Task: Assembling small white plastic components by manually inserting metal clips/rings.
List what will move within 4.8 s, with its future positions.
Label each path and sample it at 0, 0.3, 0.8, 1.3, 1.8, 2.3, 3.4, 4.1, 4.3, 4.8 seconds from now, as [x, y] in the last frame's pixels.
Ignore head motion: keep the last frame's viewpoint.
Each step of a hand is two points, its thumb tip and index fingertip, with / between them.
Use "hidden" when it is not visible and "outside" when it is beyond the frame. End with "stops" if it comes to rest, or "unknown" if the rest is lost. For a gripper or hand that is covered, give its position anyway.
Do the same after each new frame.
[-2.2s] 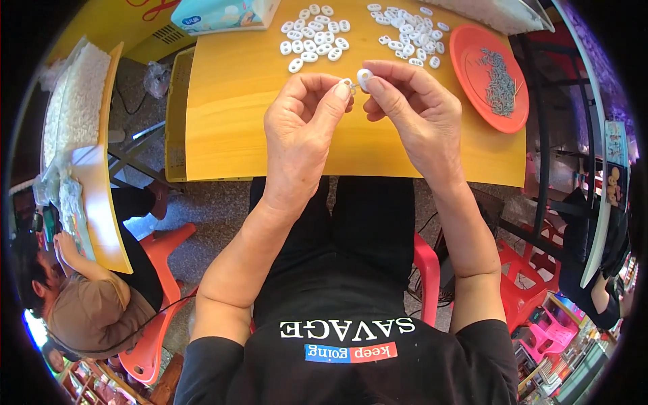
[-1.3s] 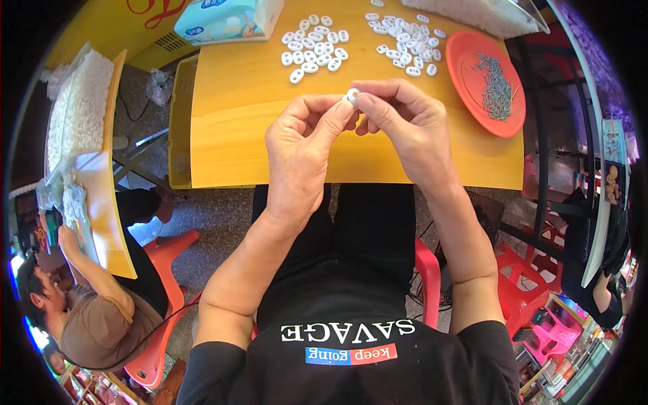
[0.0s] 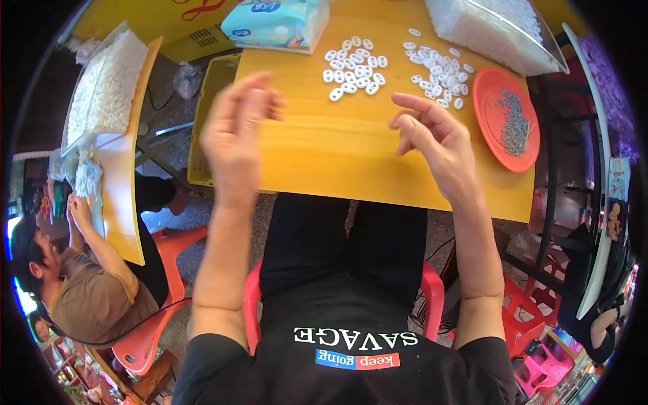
white two-hole plastic insert: [416, 79] [416, 79] [416, 79] [407, 75] [401, 73] [396, 103] [417, 127] [412, 118] [406, 126] [410, 134]
left hand: [257, 92]/[267, 78] [204, 94]/[187, 82] [358, 137]/[365, 114] [370, 123]/[376, 110] [371, 122]/[376, 111] [372, 114]/[377, 103] [400, 126]/[403, 121] [398, 118]/[401, 115] [396, 125]/[395, 121] [402, 132]/[399, 128]
right hand: [406, 120]/[396, 98] [429, 94]/[427, 84] [423, 80]/[426, 77] [416, 74]/[420, 71] [401, 71]/[406, 64] [399, 106]/[396, 99] [499, 103]/[500, 101] [501, 96]/[493, 90] [445, 116]/[435, 108] [434, 119]/[416, 121]

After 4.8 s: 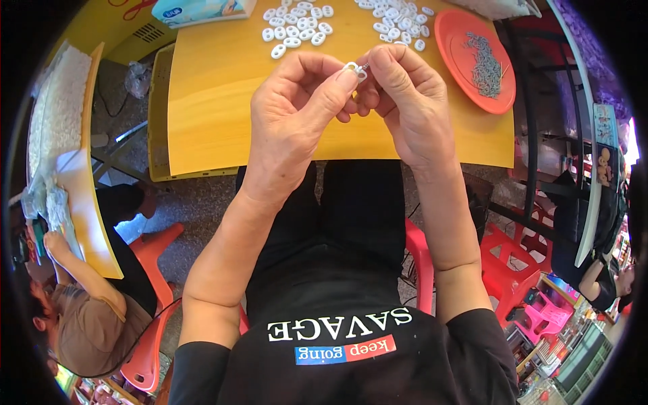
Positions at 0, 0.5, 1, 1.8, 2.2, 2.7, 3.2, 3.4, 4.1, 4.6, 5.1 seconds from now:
white two-hole plastic insert: [355, 71] [360, 59] [358, 57] [362, 57] [362, 59] [366, 65] [365, 70] [365, 71] [365, 71] [357, 68] [357, 73]
left hand: [348, 74]/[346, 73] [354, 62]/[352, 61] [361, 62]/[353, 62] [359, 61]/[354, 56] [363, 66]/[355, 61] [361, 66]/[360, 66] [363, 74]/[362, 69] [361, 77]/[358, 68] [363, 77]/[360, 68] [352, 69]/[348, 71] [350, 75]/[349, 74]
right hand: [385, 55]/[365, 62] [389, 42]/[366, 50] [376, 49]/[367, 52] [381, 45]/[368, 53] [380, 50]/[375, 55] [390, 51]/[370, 63] [389, 57]/[371, 65] [387, 56]/[374, 63] [385, 56]/[374, 64] [382, 55]/[364, 62] [381, 67]/[378, 59]

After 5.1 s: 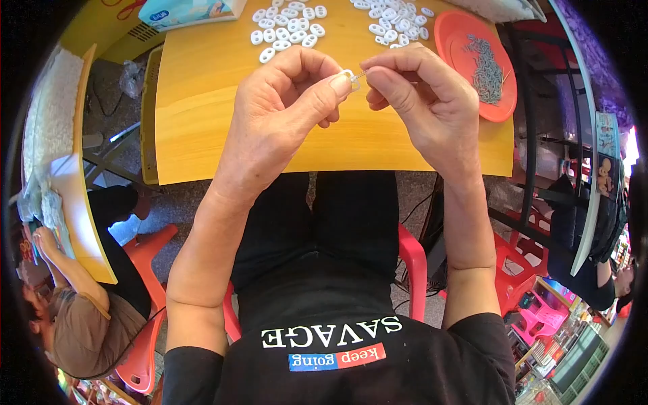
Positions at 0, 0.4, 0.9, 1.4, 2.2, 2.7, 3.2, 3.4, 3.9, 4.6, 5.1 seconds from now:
white two-hole plastic insert: [350, 80] [356, 83] [348, 86] [354, 88] [349, 87] [338, 86] [334, 87] [339, 93] [345, 91] [353, 89] [351, 89]
small metal spring: [359, 75] [363, 86] [356, 85] [361, 89] [354, 90] [349, 89] [343, 89] [347, 94] [349, 95] [356, 92] [359, 93]
left hand: [343, 83]/[342, 80] [353, 87]/[348, 86] [342, 85]/[341, 85] [349, 90]/[346, 88] [344, 86]/[341, 90] [334, 84]/[331, 88] [328, 86]/[330, 87] [332, 90]/[334, 91] unknown
right hand: [377, 74]/[373, 64] [363, 82]/[374, 82] [371, 80]/[363, 83] [364, 89]/[371, 90] [361, 83]/[362, 88] [351, 80]/[354, 86] [353, 94]/[366, 88] [353, 97]/[365, 91] [355, 99]/[363, 96] [362, 96]/[368, 94] [370, 95]/[371, 91]

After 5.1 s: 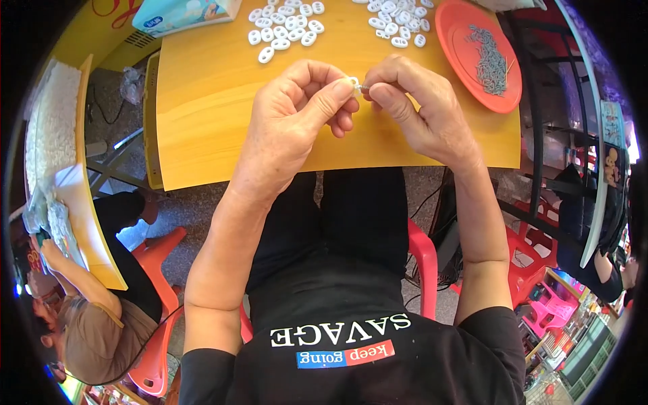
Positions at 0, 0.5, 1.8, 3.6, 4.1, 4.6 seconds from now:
white two-hole plastic insert: [353, 85] [359, 90] [282, 108] [302, 92] [305, 87] [303, 86]
small metal spring: [362, 88] [364, 92] [293, 104] [311, 86] [313, 86] [314, 81]
left hand: [347, 83]/[349, 83] [355, 89]/[356, 89] [275, 107]/[279, 106] [284, 87]/[299, 93] [299, 91]/[300, 89] [293, 87]/[298, 87]
right hand: [373, 90]/[375, 86] [370, 89]/[377, 90] [315, 56]/[315, 53] [331, 83]/[335, 71] [322, 85]/[327, 83] [330, 83]/[328, 70]

